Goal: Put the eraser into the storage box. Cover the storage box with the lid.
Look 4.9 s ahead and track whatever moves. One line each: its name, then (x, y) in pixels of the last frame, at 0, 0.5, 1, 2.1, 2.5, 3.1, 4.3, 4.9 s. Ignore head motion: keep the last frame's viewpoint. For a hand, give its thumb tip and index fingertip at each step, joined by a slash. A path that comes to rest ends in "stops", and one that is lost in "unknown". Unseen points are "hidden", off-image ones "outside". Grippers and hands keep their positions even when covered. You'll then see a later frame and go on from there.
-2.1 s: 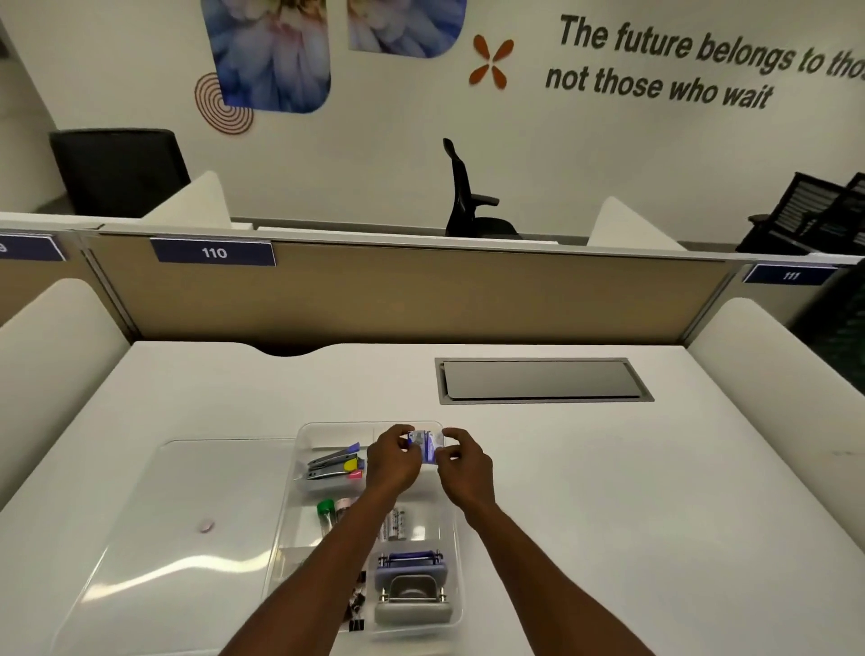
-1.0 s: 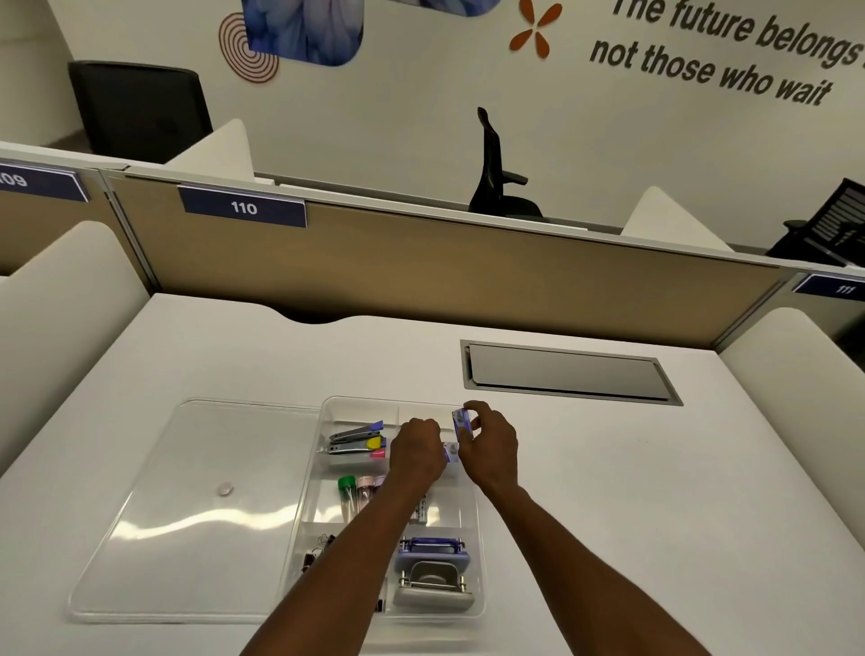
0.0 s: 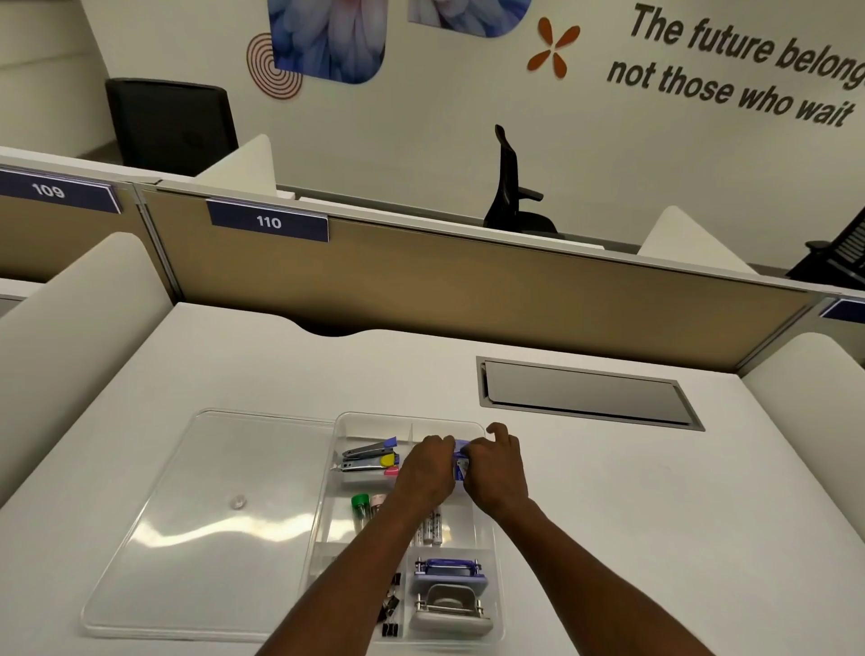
clear plastic lid with red dot: (238, 502) (238, 502) (238, 502) (238, 502) (225, 513) (202, 503) (318, 456) (386, 474)
left hand: (453, 468)/(452, 448) (452, 478)/(453, 444) (447, 465)/(447, 438) (202, 574)/(125, 551) (160, 609)/(75, 621) (76, 601)/(80, 572) (287, 623)/(251, 565) (314, 645)/(269, 552)
right hand: (463, 466)/(464, 455) (463, 473)/(458, 454) (472, 459)/(476, 439) (302, 621)/(317, 550) outside/(281, 642) (153, 630)/(197, 559) (366, 522)/(361, 483) (445, 634)/(478, 566)

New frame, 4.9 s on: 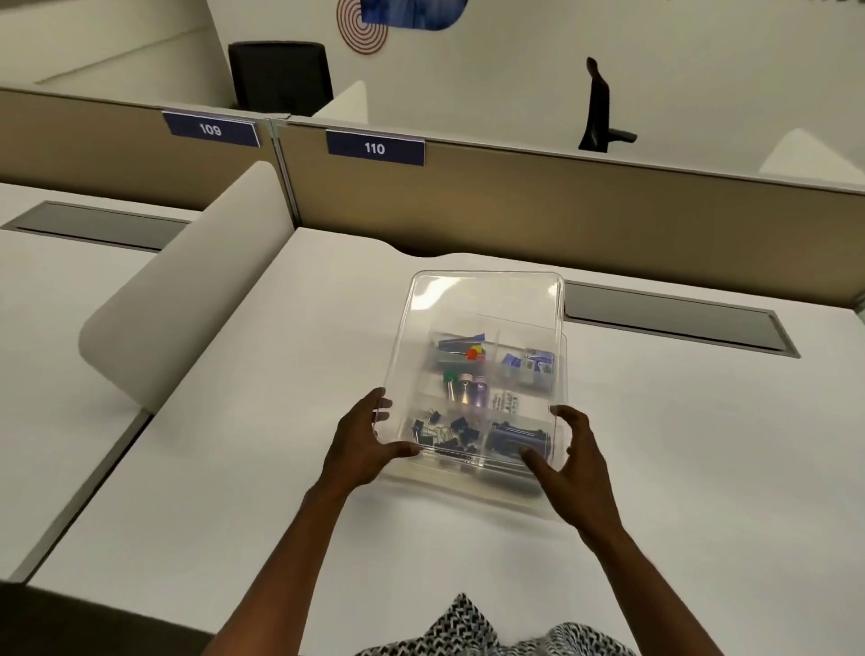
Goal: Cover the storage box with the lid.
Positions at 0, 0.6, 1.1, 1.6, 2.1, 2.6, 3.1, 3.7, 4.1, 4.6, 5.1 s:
clear plastic lid with red dot: (472, 356) (490, 369) (492, 369) (493, 372) stops
left hand: (420, 451)/(383, 394) (439, 460)/(398, 398) (442, 460)/(404, 398) (441, 458)/(403, 397) (439, 456)/(404, 399) (439, 453)/(405, 396) (441, 452)/(405, 383) (438, 388)/(419, 364) (453, 394)/(426, 350) stops
right hand: (522, 451)/(551, 410) (528, 472)/(570, 427) (531, 470)/(573, 427) (532, 470)/(577, 426) (532, 468)/(576, 423) (531, 466)/(572, 420) (531, 463)/(572, 417) (532, 464)/(569, 416) (530, 465)/(562, 419) (570, 405)/(562, 430) (574, 407)/(559, 430)

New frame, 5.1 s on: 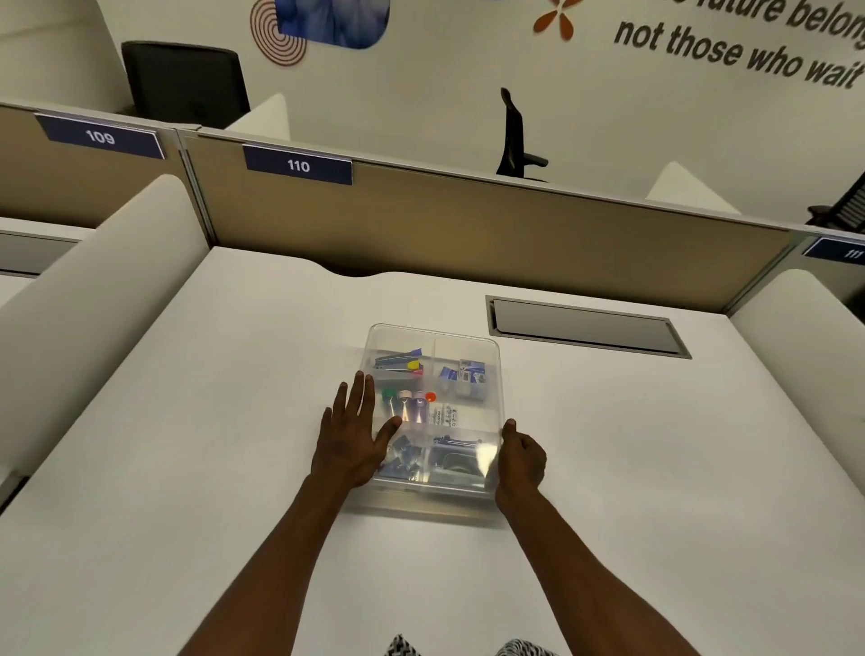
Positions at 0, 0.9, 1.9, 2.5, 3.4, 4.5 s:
left hand: (395, 419)/(366, 377) (397, 418)/(365, 375) (408, 380)/(378, 346) (411, 349)/(379, 326) (409, 352)/(378, 324) (413, 350)/(402, 321)
right hand: (512, 422)/(500, 445) (504, 391)/(496, 414) (485, 400)/(501, 373) (488, 385)/(502, 373) (473, 395)/(491, 357) (454, 357)/(468, 330)

